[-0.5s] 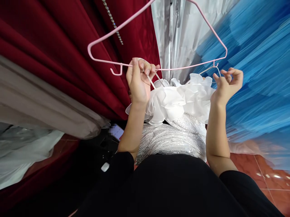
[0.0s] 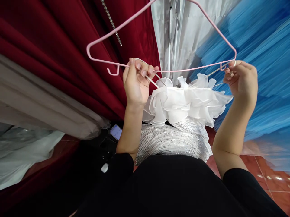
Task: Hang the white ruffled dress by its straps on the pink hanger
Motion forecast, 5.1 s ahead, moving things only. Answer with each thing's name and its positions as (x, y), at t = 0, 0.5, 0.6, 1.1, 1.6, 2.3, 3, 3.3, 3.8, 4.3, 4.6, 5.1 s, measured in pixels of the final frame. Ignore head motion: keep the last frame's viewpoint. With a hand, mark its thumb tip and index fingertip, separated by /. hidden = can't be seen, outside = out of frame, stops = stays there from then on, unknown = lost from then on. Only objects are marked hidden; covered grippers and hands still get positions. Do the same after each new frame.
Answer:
pink hanger: (167, 37) (170, 37) (175, 38) (193, 38) (191, 39) (191, 41) (195, 38) (193, 38) (190, 36) (189, 36) (189, 38) (194, 37)
white ruffled sequin dress: (178, 119) (176, 120) (179, 120) (172, 122) (170, 124) (174, 123) (178, 120) stops
left hand: (132, 55)/(143, 70) (134, 57)/(149, 67) (136, 59)/(152, 66) (136, 83)/(136, 75) (127, 79)/(131, 76) (172, 71)/(176, 68) (175, 75)/(177, 79) (173, 74)/(175, 80) (171, 75)/(174, 80) (175, 75)/(176, 79) (176, 80)/(179, 76) (139, 81)/(142, 81)

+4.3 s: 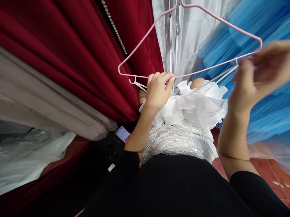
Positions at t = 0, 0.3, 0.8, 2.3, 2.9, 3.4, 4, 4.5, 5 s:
pink hanger: (187, 42) (187, 44) (192, 43) (184, 41) (181, 42) (183, 44) (178, 47) (173, 45) (172, 45)
left hand: (175, 78)/(177, 82) (176, 83)/(179, 78) (142, 84)/(145, 85) (142, 70)/(149, 67) (141, 69)/(148, 69) (138, 66)/(145, 69) (136, 65)/(144, 70) stops

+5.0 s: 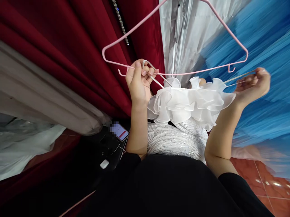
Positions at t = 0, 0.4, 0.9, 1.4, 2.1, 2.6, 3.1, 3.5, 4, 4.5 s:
pink hanger: (179, 37) (182, 38) (199, 39) (197, 40) (193, 40) (196, 36) (195, 35) (197, 36) (195, 37) (179, 38)
white ruffled sequin dress: (179, 121) (179, 121) (178, 123) (177, 123) (179, 123) (179, 121) (176, 121) (177, 122) (174, 123) (170, 123)
left hand: (137, 58)/(145, 64) (149, 66)/(151, 65) (138, 80)/(128, 70) (140, 74)/(127, 59) (176, 73)/(179, 69) (171, 74)/(175, 74) (171, 72)/(174, 73) (146, 82)/(141, 79) (133, 78)/(135, 80) (99, 74)/(87, 66)
right hand: (259, 71)/(254, 68) (178, 69)/(178, 76) (185, 68)/(186, 75) (186, 69)/(186, 76) (180, 67)/(177, 73) (258, 70)/(258, 67) (214, 66)/(216, 60) (191, 71)/(189, 75) (191, 71)/(192, 74) (189, 71)/(188, 76)

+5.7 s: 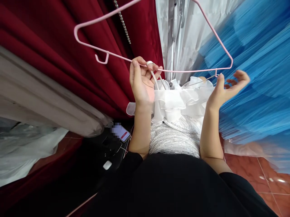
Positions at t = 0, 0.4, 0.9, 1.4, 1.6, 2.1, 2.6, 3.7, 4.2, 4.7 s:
pink hanger: (161, 36) (159, 37) (174, 38) (191, 40) (187, 39) (184, 38) (191, 39) (192, 38) (193, 38) (200, 36)
left hand: (134, 58)/(144, 66) (132, 58)/(142, 64) (140, 61)/(150, 63) (133, 74)/(125, 65) (127, 72)/(121, 63) (124, 73)/(114, 61) unknown
right hand: (222, 72)/(223, 74) (238, 65)/(231, 70) (186, 70)/(190, 64) (191, 70)/(197, 73) (191, 69)/(196, 73) (190, 71)/(196, 73) (187, 71)/(193, 75) (240, 64)/(244, 62) (188, 71)/(187, 69) (187, 68)/(189, 70)

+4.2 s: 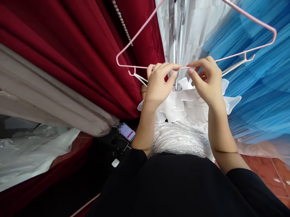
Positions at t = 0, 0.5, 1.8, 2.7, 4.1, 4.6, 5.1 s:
pink hanger: (195, 33) (203, 30) (196, 33) (173, 33) (183, 33) (191, 32) (187, 33)
white ruffled sequin dress: (182, 121) (180, 120) (176, 119) (182, 118) (183, 119) (182, 120) (178, 121)
left hand: (178, 71)/(180, 69) (145, 74)/(139, 72) (116, 69)/(121, 70) (137, 57)/(150, 67) (139, 58)/(150, 69) (144, 71)/(148, 64) (126, 68)/(132, 66)
right hand: (191, 68)/(190, 65) (190, 64)/(193, 67) (194, 68)/(195, 67) (227, 63)/(237, 51) (226, 56)/(224, 54) (196, 60)/(197, 65) (197, 62)/(198, 66)

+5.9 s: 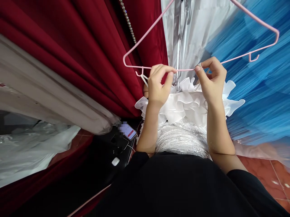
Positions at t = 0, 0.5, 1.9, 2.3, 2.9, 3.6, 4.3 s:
pink hanger: (200, 34) (200, 32) (203, 34) (202, 33) (206, 34) (207, 35) (205, 36)
left hand: (173, 71)/(176, 73) (174, 71)/(178, 71) (171, 73)/(177, 72) (172, 73)/(178, 71) (167, 73)/(171, 69) (153, 75)/(146, 71) (144, 84)/(147, 83)
right hand: (198, 66)/(198, 71) (224, 60)/(216, 55) (269, 51)/(264, 50) unknown

